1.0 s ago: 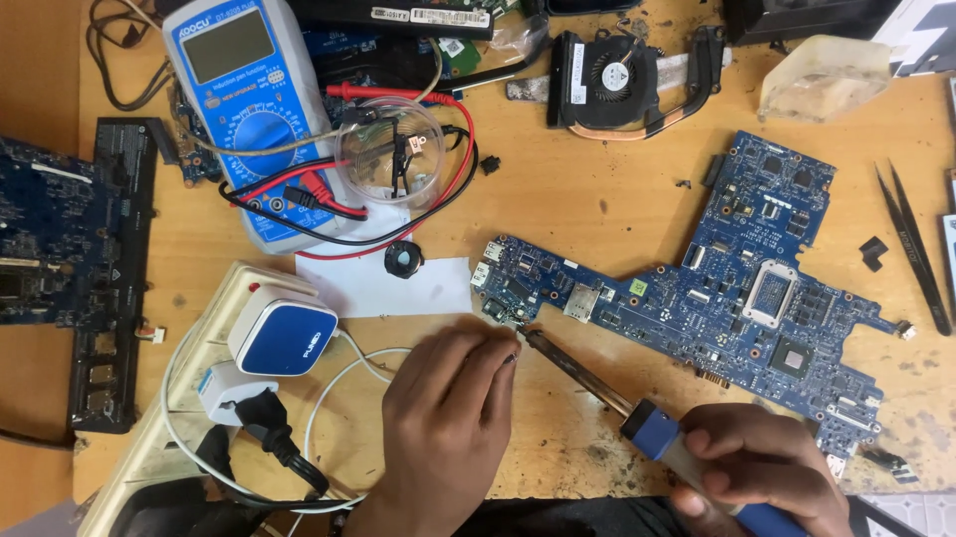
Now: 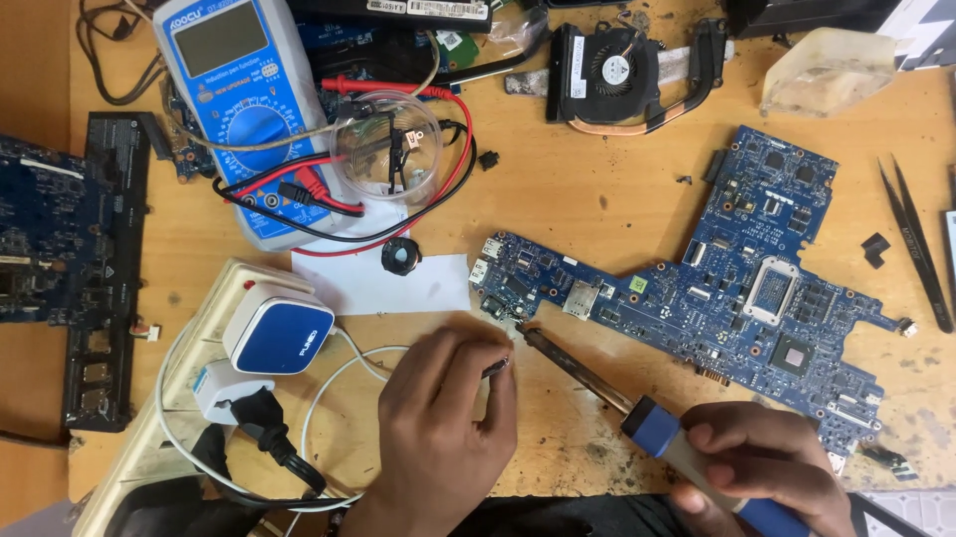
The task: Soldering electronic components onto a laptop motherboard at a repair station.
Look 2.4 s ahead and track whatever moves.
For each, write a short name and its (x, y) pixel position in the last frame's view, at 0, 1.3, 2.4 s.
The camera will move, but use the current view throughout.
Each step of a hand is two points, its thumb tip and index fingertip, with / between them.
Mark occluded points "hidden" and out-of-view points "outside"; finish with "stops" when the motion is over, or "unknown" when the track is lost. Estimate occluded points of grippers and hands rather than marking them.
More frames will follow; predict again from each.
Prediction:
right hand: (678, 483)/(722, 474) (687, 486)/(731, 474) (691, 475)/(738, 463)

